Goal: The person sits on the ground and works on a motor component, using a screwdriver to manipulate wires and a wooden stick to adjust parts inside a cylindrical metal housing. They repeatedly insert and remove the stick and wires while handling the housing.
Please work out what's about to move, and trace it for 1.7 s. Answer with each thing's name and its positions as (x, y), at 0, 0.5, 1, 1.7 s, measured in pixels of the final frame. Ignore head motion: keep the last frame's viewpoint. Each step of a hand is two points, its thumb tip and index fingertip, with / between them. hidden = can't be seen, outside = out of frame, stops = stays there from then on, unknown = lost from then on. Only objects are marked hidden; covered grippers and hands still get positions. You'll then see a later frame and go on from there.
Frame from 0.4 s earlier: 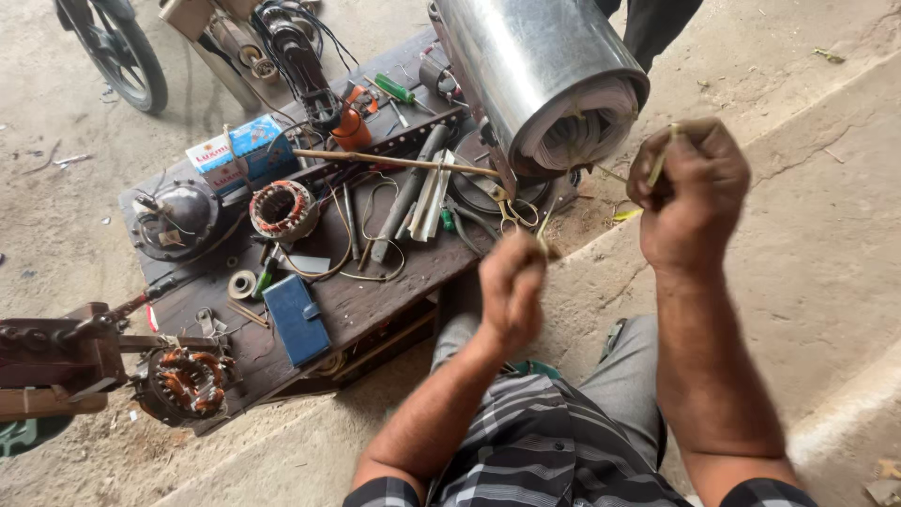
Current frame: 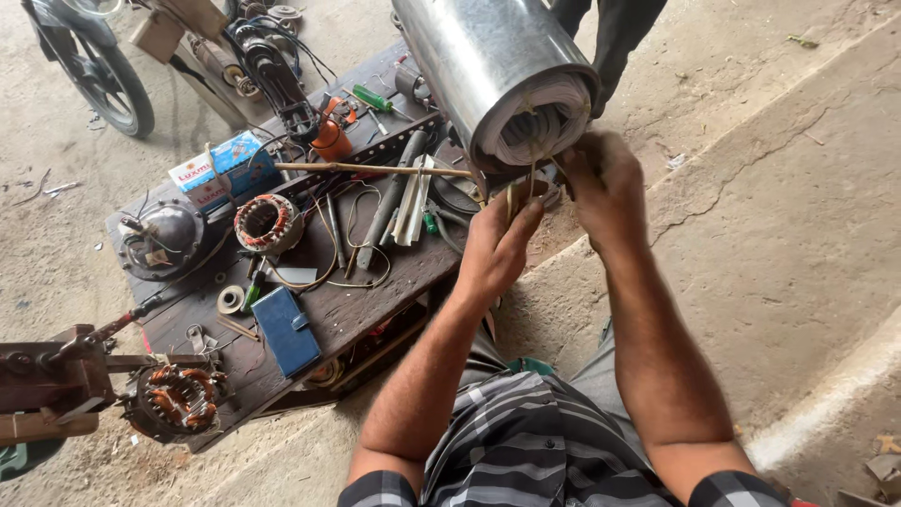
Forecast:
thin yellow cord: (536, 169) (551, 169) (538, 174) (525, 184)
left hand: (540, 205)/(540, 186) (568, 220)/(564, 195) (558, 216)/(541, 211) (523, 207)/(529, 223)
right hand: (569, 153)/(571, 151) (579, 130)/(579, 142) (575, 152)/(569, 152) (547, 182)/(541, 188)

